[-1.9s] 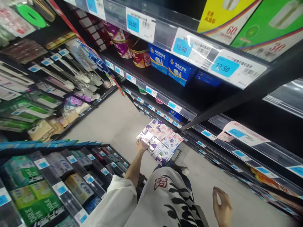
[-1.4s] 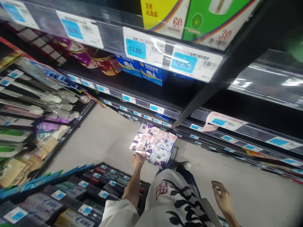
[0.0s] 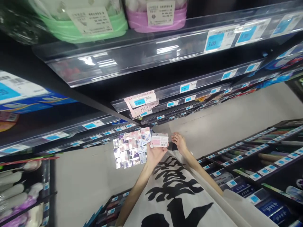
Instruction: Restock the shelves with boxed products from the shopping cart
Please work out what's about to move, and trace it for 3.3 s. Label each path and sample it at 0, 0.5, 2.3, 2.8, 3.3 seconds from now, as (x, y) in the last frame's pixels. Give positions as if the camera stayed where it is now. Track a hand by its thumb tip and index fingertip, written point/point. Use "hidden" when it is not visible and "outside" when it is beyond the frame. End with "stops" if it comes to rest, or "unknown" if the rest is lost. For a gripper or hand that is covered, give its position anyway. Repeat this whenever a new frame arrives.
pink LUX soap box: (160, 141) (166, 137) outside outside outside
left hand: (153, 140)/(164, 137) (164, 140)/(165, 134) outside outside outside
right hand: (176, 133)/(174, 134) (181, 129)/(175, 133) unknown

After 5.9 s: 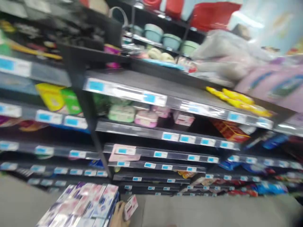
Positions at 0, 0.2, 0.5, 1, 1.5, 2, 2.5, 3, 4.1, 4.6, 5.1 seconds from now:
pink LUX soap box: hidden (152, 190) (173, 201) (161, 202) (147, 200) (157, 209) (164, 210) (175, 132) (182, 119) (184, 119) hidden

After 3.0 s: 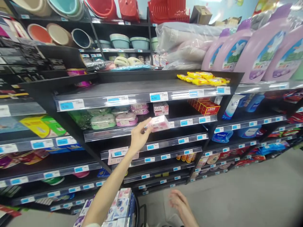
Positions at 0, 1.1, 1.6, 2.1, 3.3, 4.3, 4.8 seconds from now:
pink LUX soap box: (159, 124) (163, 111) stops
left hand: (152, 128)/(152, 120) (158, 112)/(159, 106) (155, 192)/(158, 188) unknown
right hand: (174, 194)/(171, 193) (178, 195)/(177, 195) (176, 201)/(177, 200) (148, 201)/(151, 198) (146, 216)/(152, 218) (140, 219)/(147, 220) (143, 218)/(150, 218)

